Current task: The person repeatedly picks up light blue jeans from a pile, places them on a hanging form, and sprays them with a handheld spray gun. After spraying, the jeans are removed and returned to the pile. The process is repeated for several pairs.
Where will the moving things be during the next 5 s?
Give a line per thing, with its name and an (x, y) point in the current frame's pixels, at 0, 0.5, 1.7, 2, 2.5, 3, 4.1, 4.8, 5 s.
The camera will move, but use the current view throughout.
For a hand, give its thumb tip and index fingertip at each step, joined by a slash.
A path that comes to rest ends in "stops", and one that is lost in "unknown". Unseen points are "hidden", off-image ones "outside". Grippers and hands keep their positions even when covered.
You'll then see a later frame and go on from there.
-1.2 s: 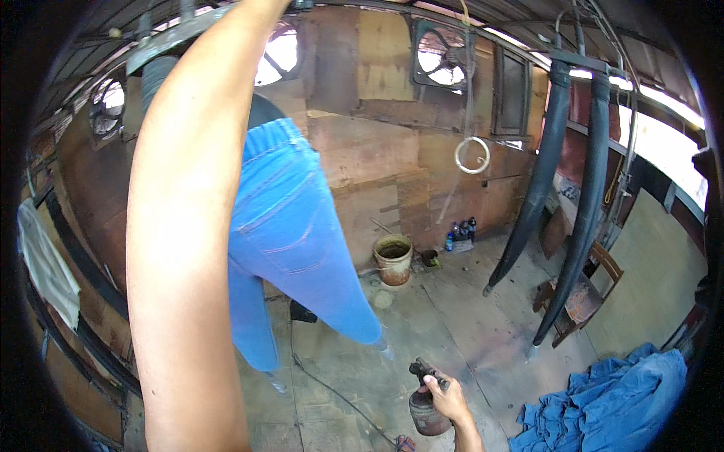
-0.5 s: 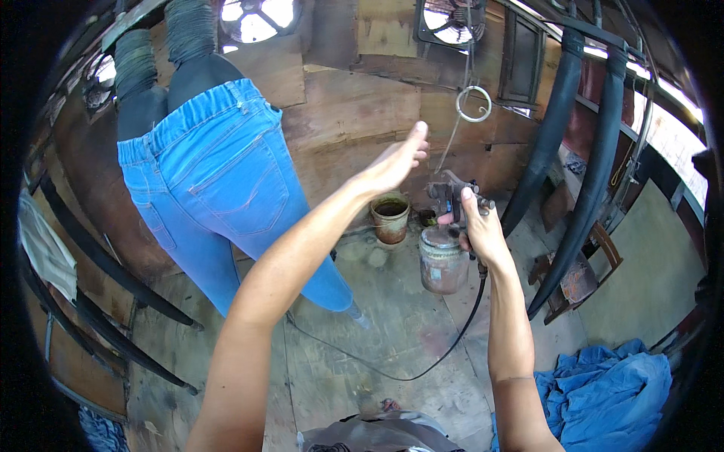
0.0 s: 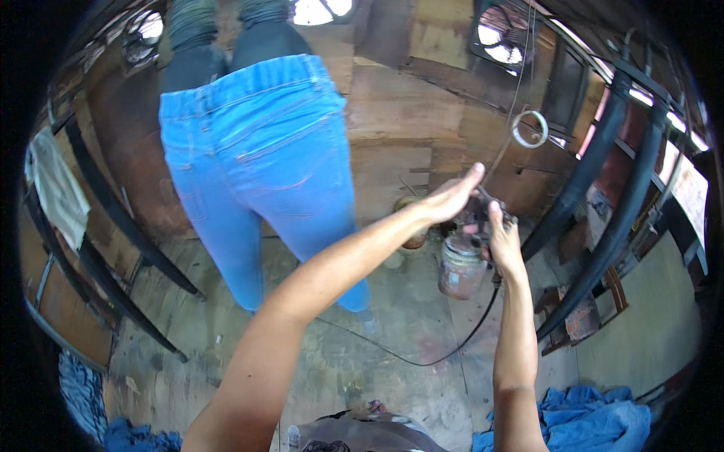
spray gun with canister: (466, 253) (472, 229) (488, 226) stops
light blue jeans: (255, 181) (255, 181) (255, 181) (262, 160) (288, 159) (283, 169) (288, 180) (276, 189) (275, 190)
left hand: (481, 167)/(483, 193) (381, 298)/(377, 298) (249, 321)/(254, 327) (254, 290)/(269, 290) (279, 307)/(291, 304) (259, 314)/(265, 317) (265, 309)/(265, 319) (272, 319)/(274, 326) (267, 318)/(273, 323)
right hand: (496, 202)/(480, 208) (501, 202)/(494, 213) (390, 276)/(388, 279) (376, 262)/(368, 262) (359, 273)/(356, 279) (371, 281)/(369, 287) (395, 320)/(389, 321) (403, 315)/(397, 321) (403, 311)/(396, 313)

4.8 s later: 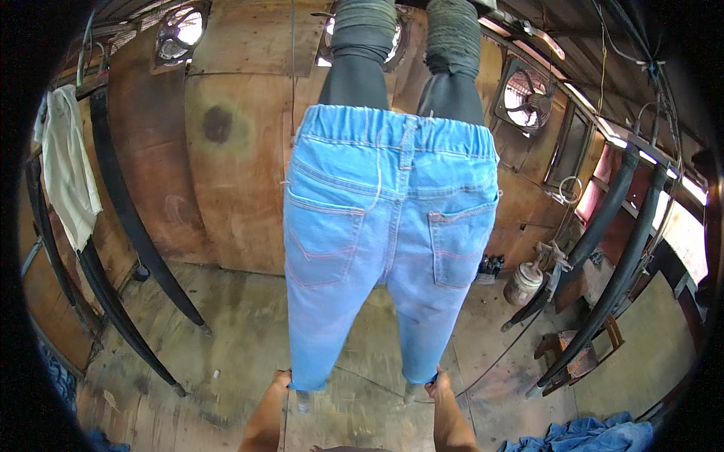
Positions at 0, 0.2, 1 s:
light blue jeans: (385, 243) (372, 242) (376, 208)
left hand: (297, 366)/(296, 372) (291, 364)/(295, 369) (301, 329)/(303, 332)
right hand: (437, 363)/(432, 369) (436, 360)/(431, 361) (393, 326)/(391, 332)

